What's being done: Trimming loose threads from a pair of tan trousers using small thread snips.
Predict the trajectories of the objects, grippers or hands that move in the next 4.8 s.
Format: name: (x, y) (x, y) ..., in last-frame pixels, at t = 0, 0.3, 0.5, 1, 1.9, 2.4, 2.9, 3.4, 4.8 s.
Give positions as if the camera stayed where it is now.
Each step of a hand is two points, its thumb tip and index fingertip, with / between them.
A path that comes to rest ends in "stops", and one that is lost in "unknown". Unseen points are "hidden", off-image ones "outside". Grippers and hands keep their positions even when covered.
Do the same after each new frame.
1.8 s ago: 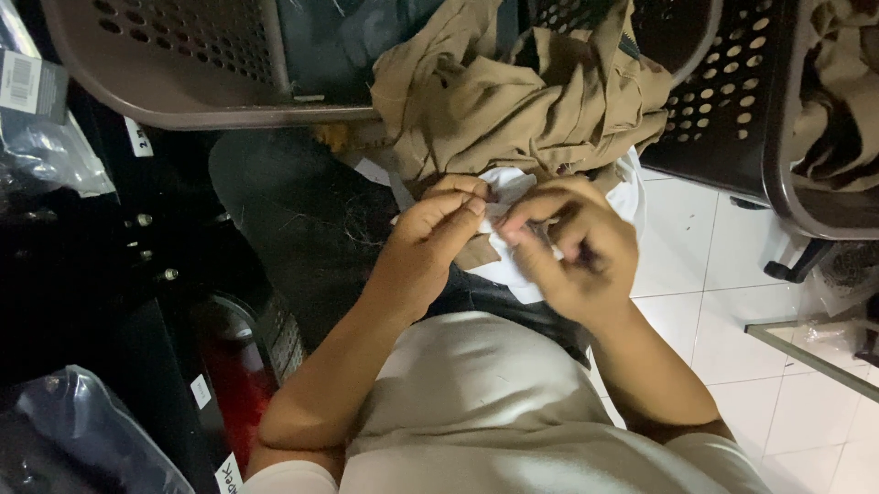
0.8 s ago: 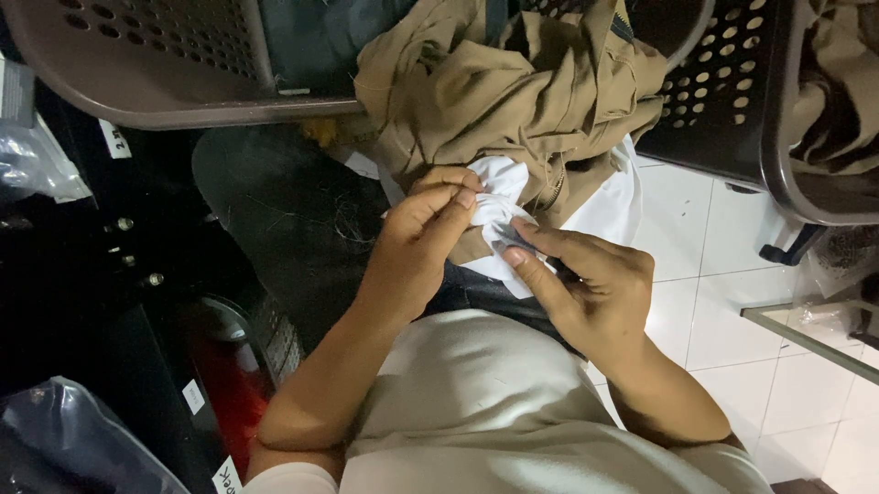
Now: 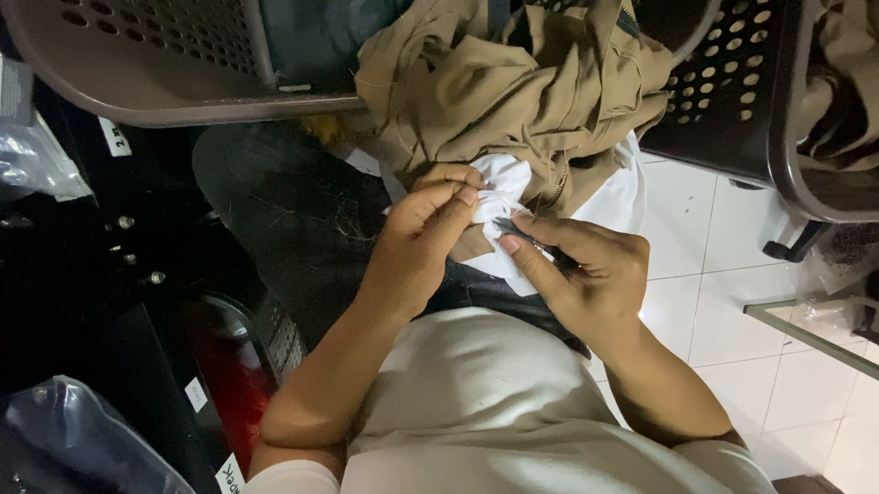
small black thread snips: (529, 239) (530, 237) (527, 237) (524, 234) (525, 234) (527, 235) (526, 237) (531, 247) (665, 187)
right hand: (511, 234)/(522, 221) (512, 230)/(521, 216) (509, 233)/(521, 217) (503, 229)/(515, 213) (503, 234)/(514, 212) (502, 234)/(512, 210) (505, 231)/(512, 213) (504, 238)/(519, 215) (636, 161)/(609, 183)

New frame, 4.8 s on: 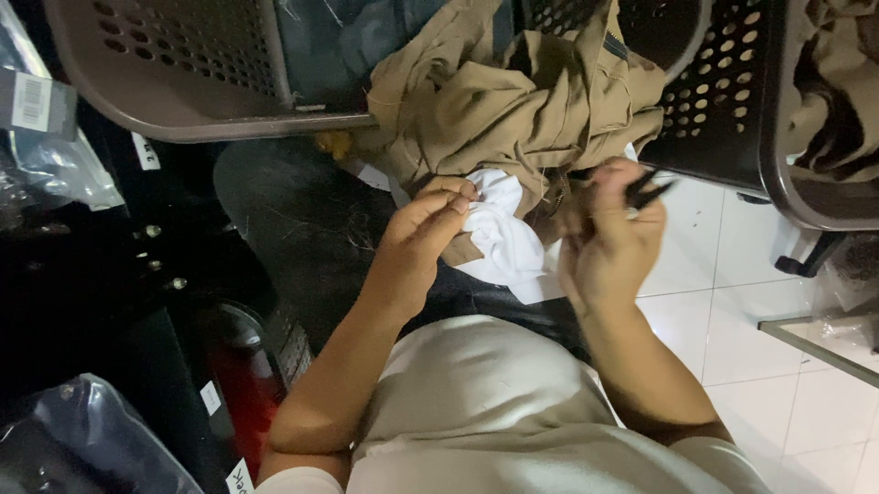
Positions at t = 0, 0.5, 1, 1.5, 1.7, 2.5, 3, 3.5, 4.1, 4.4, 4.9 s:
tan trousers with white pocket lining: (511, 139) (564, 115) (723, 38) outside outside (734, 12) (751, 10) (773, 10) (670, 49) (655, 54) (653, 64)
small black thread snips: (640, 196) (756, 163) (747, 158) outside (861, 129) (785, 104) (800, 97) (802, 114) (793, 120) (773, 125) (762, 140)
left hand: (462, 214)/(479, 219) (494, 208)/(485, 221) (691, 202)/(586, 169) (821, 188)/(846, 164) (802, 140)/(765, 161) (708, 172)/(729, 171) (729, 199)/(763, 189) (800, 201)/(814, 195) unknown
right hand: (613, 173)/(590, 193) (759, 136)/(695, 170) (718, 150)/(688, 175) (827, 128)/(815, 182) (801, 112)/(792, 174) (730, 101)/(717, 126) (757, 92)/(734, 121) (745, 106)/(729, 124) (713, 142)/(731, 128) (706, 149)/(714, 143) (704, 146)/(704, 148)

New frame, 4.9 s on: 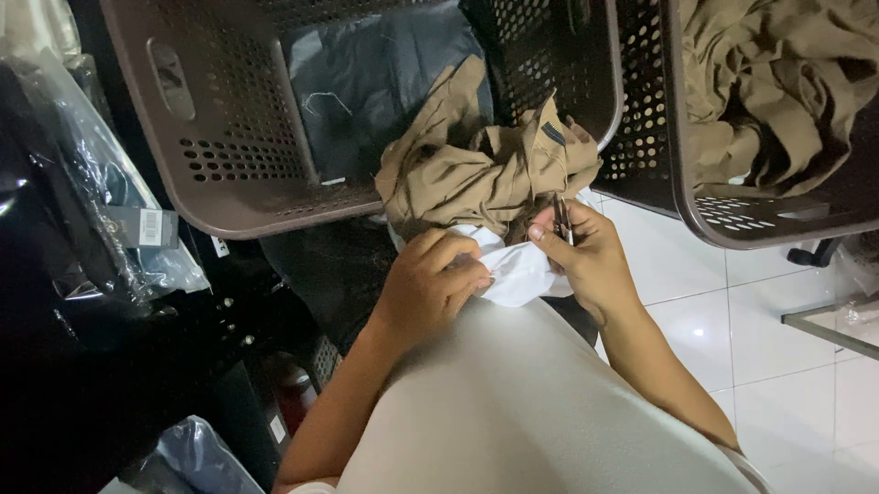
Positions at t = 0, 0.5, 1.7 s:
tan trousers with white pocket lining: (488, 192) (482, 184) (465, 183)
small black thread snips: (563, 222) (560, 219) (518, 267)
left hand: (484, 275)/(479, 278) (455, 257)/(459, 266) (453, 276)/(456, 276)
right hand: (530, 229)/(536, 227) (524, 224)/(532, 219) (490, 286)/(491, 254)

